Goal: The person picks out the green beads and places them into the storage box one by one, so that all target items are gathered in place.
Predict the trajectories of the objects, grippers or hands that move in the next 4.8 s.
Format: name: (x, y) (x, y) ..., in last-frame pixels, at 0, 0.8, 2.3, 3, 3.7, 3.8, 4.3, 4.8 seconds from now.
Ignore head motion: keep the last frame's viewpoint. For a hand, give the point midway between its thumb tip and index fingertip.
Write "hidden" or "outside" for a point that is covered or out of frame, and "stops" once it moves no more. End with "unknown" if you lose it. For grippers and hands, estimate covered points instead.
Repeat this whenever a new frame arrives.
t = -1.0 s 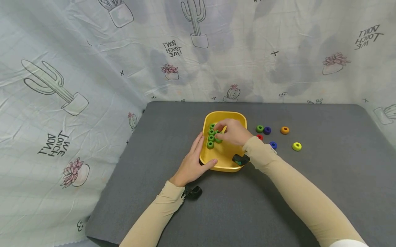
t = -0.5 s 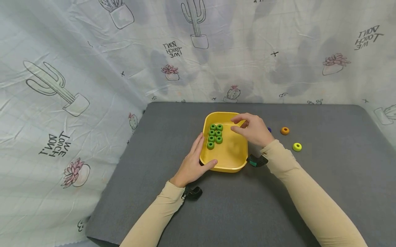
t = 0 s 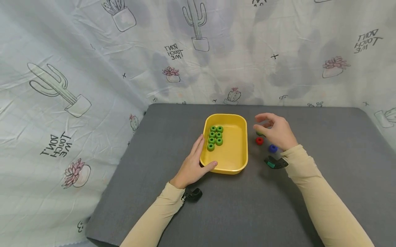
green ring bead: (259, 132) (259, 132) (260, 131) (258, 128) (247, 129) (245, 130) (232, 137) (225, 141)
right hand: (253, 122) (259, 128) (256, 130) (255, 128) (245, 129) (243, 130) (229, 138) (221, 144)

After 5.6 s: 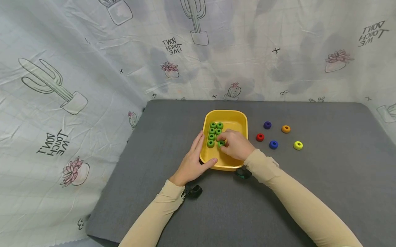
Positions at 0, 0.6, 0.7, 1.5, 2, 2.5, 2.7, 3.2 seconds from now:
right hand: (217, 145) (218, 148) (218, 149) (218, 148) (216, 144) (227, 132) (238, 125) (267, 115)

